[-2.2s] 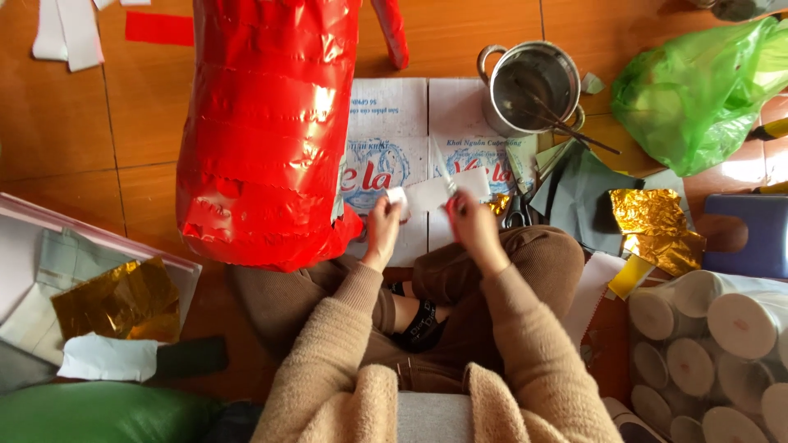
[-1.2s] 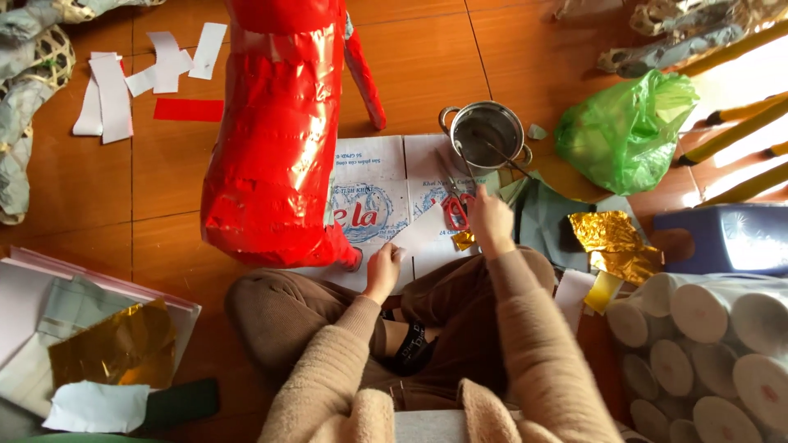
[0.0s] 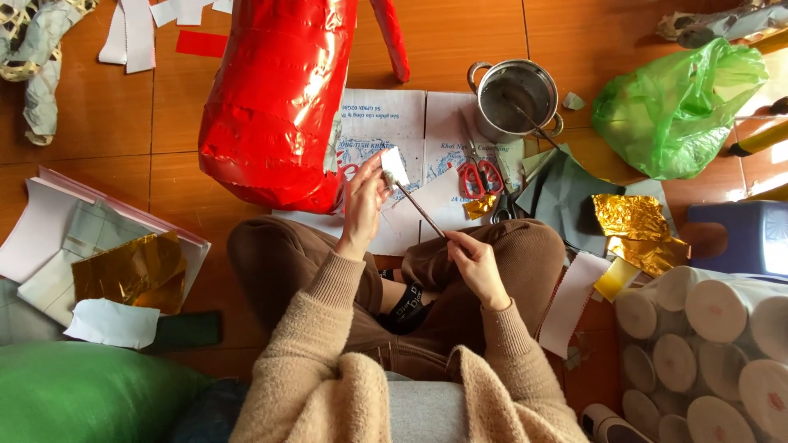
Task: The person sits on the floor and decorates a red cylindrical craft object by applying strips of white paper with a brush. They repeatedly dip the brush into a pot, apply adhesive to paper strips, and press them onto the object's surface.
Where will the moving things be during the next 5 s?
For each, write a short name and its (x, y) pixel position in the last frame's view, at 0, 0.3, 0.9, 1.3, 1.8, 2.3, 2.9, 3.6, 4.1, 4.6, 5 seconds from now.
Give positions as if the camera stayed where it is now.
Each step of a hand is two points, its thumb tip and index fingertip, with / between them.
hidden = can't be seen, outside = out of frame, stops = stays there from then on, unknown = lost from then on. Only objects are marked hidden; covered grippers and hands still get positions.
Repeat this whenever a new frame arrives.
red paper horse figure: (281, 92) (281, 92) (281, 92) (281, 92) (281, 92) (281, 92) (298, 85) stops
glue brush: (419, 209) (423, 209) (428, 205) (432, 202) (531, 110) (517, 121) stops
small red-and-white paper piece: (393, 165) (385, 159) (391, 169) (402, 177) (405, 202) (373, 203) (349, 176) (345, 172) (342, 172) (343, 172) (338, 179)
left hand: (380, 175)/(383, 151) (378, 173)/(374, 142) (386, 179)/(383, 153) (393, 187)/(390, 162) (399, 203)/(400, 179) (366, 230)/(373, 215) (338, 167)/(283, 139) (336, 163)/(282, 137) (338, 166)/(281, 138) (329, 171)/(281, 136) (327, 179)/(289, 138)
right hand: (449, 245)/(441, 235) (455, 246)/(447, 236) (455, 239)/(447, 227) (457, 239)/(450, 227) (521, 156)/(541, 124) (380, 204)/(381, 206) (345, 176)/(347, 175) (350, 184)/(341, 165) (349, 189)/(336, 168) (376, 170)/(365, 147) (349, 181)/(344, 163)

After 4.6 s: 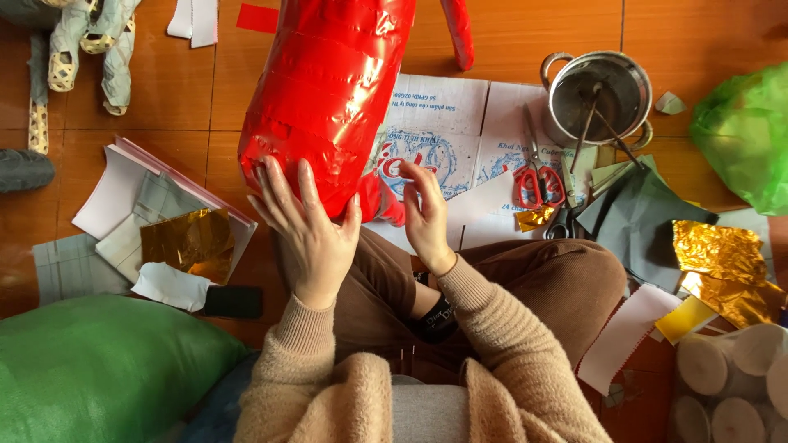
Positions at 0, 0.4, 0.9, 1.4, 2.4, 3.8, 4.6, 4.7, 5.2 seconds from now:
glue brush: (585, 128) (585, 128) (585, 128) (585, 128) (585, 128) (533, 143) (461, 224) (458, 241) (471, 249)
red-and-white paper strip: (478, 201) (478, 201) (478, 201) (477, 202) (454, 200) (445, 183) stops
left hand: (355, 191)/(302, 159) (353, 198)/(309, 165) (428, 234)/(427, 233) (451, 230)/(437, 204) (448, 227)/(444, 213) (449, 210)/(444, 196) (440, 211)/(441, 211) stops
right hand: (409, 185)/(399, 162) (379, 196)/(375, 178) (473, 239)/(471, 225) (483, 229)/(479, 219) (607, 154)/(606, 141) (545, 177)/(537, 171) (488, 250)/(478, 242) (482, 270)/(477, 259) (495, 279)/(488, 268)

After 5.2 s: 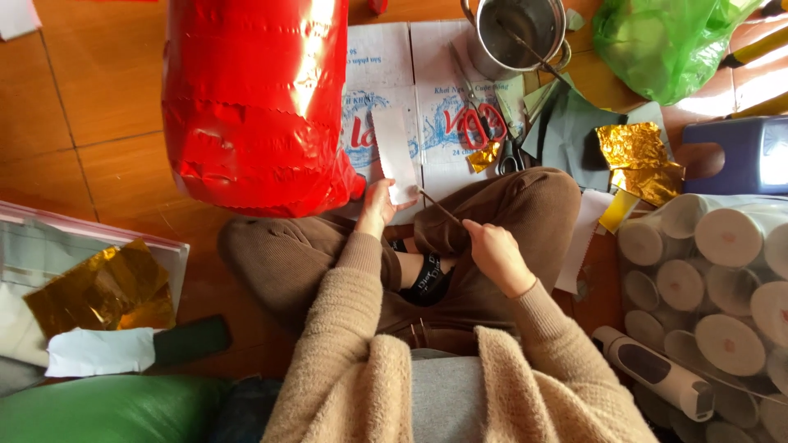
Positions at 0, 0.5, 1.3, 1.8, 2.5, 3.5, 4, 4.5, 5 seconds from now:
red paper horse figure: (256, 86) (256, 86) (256, 86) (256, 86) (256, 86) (256, 86) outside outside outside
glue brush: (443, 209) (401, 144) (406, 144) (528, 37) (491, 44) stops
red-and-white paper strip: (395, 154) (402, 169) (405, 158) (404, 166) (392, 157) outside outside outside outside
left hand: (394, 176)/(392, 178) (404, 181)/(395, 185) (399, 188)/(400, 187) (413, 183)/(403, 183) (420, 184)/(420, 183) outside outside outside outside
right hand: (474, 231)/(464, 223) (437, 173)/(420, 156) (438, 175)/(421, 160) (538, 76)/(537, 71) (360, 219)/(351, 197) outside outside outside outside

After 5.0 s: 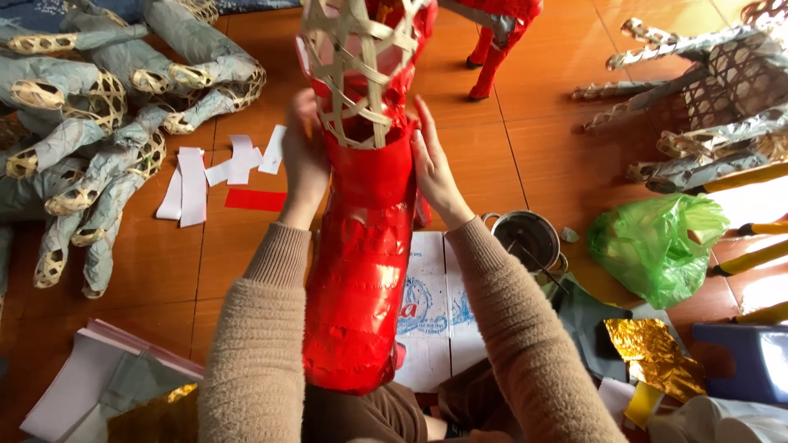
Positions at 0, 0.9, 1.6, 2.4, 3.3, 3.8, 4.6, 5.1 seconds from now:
red paper horse figure: (363, 240) (364, 240) (363, 239) (363, 240) (384, 217) (407, 192) (302, 196) (302, 196)
red-and-white paper strip: (369, 164) (368, 159) (366, 162) (367, 161) (374, 121) (374, 121) hidden hidden
left hand: (314, 109)/(320, 90) (309, 109)/(333, 83) (309, 102)/(380, 120) (314, 114)/(362, 104) (331, 342)/(324, 311) (345, 312)/(341, 297) (284, 338)/(281, 354) (267, 338)/(269, 356)
right hand: (416, 133)/(417, 96) (418, 145)/(411, 111) (405, 155)/(408, 108) (407, 147)/(412, 110) (372, 371)/(375, 324) (409, 357)/(413, 343) (210, 281)/(212, 283) (179, 242)/(169, 217)

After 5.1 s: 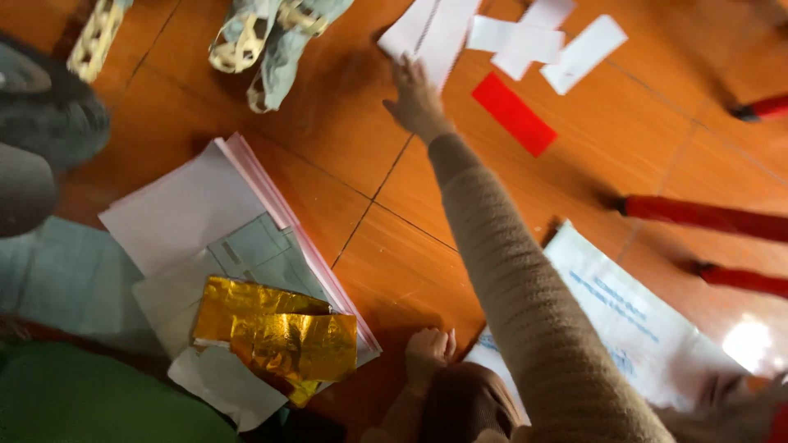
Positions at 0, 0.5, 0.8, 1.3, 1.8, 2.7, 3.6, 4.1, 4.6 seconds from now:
long serrated white paper strip: (443, 37) (413, 147) (400, 221) (400, 221) (359, 249) (362, 265) stops
long serrated white paper strip: (406, 30) (377, 157) (386, 150) stops
short red paper strip: (513, 113) (513, 113) (513, 113) (471, 162) (401, 296) (413, 358) stops
short white paper strip: (584, 54) (584, 54) (584, 54) (557, 95) (474, 258) (446, 305) stops
short white paper strip: (515, 39) (515, 39) (515, 39) (478, 91) (407, 262) outside outside outside (608, 399)
short white paper strip: (537, 27) (537, 27) (537, 27) (513, 72) (433, 248) outside outside outside outside
left hand: (451, 330)/(440, 351) (451, 327)/(440, 349) (449, 326)/(439, 348) (449, 328)/(441, 347) (452, 338)/(449, 333) outside outside outside (615, 436)/(598, 405)
right hand: (383, 102)/(396, 58) (375, 183)/(382, 154) (492, 60)/(519, 34) (473, 129)/(495, 100) (404, 307)/(418, 279) outside outside outside outside

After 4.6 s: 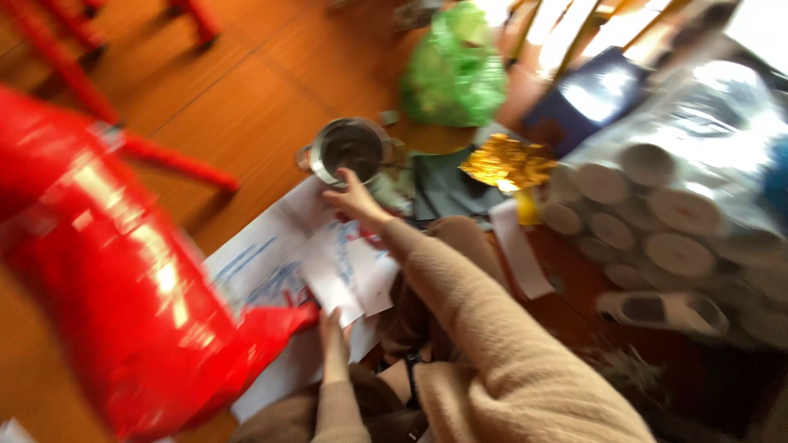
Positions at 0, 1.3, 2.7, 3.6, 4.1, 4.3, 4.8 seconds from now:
glue brush: hidden (349, 207) (364, 315) (334, 279) (333, 283) (356, 264) (353, 185)
left hand: (339, 304)/(326, 302) (340, 308)/(329, 300) (340, 307)/(341, 301) stops
right hand: (322, 194)/(337, 170) (361, 229)/(359, 223) (410, 324)/(394, 315) (377, 296)/(357, 280) (377, 298)/(354, 286) (377, 274)/(365, 269) (360, 313)/(346, 316)

